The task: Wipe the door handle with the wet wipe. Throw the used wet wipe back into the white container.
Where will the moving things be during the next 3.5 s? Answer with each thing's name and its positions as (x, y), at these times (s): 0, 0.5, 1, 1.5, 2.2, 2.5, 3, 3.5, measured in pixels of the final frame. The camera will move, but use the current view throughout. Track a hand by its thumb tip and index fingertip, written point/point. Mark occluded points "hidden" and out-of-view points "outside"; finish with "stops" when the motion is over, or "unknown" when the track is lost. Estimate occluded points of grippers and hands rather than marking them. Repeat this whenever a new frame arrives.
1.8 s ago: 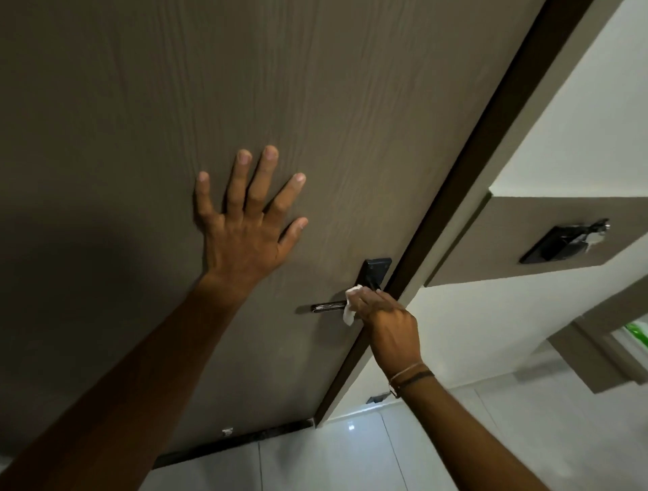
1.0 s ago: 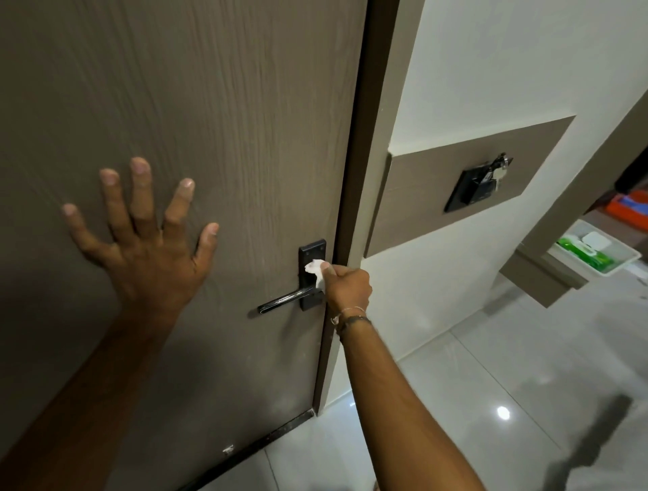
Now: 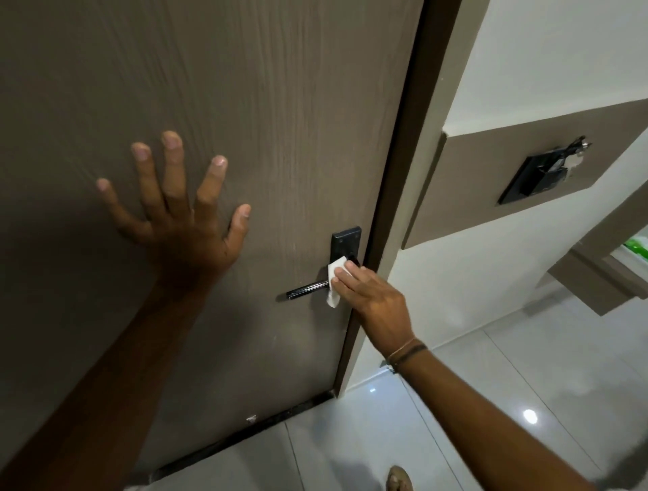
white wet wipe: (335, 279) (322, 296) (284, 310) (291, 306) (469, 314) (608, 334) outside outside
left hand: (233, 202)/(198, 156) (239, 198)/(202, 153) (240, 200)/(202, 151) (240, 202)/(202, 153) (482, 302)/(475, 276) outside/(645, 321) outside outside/(643, 242)
right hand: (356, 299)/(339, 274) (335, 295)/(316, 279) (297, 306)/(286, 293) (317, 300)/(301, 285) (468, 315)/(463, 303) (620, 332)/(615, 326) outside outside

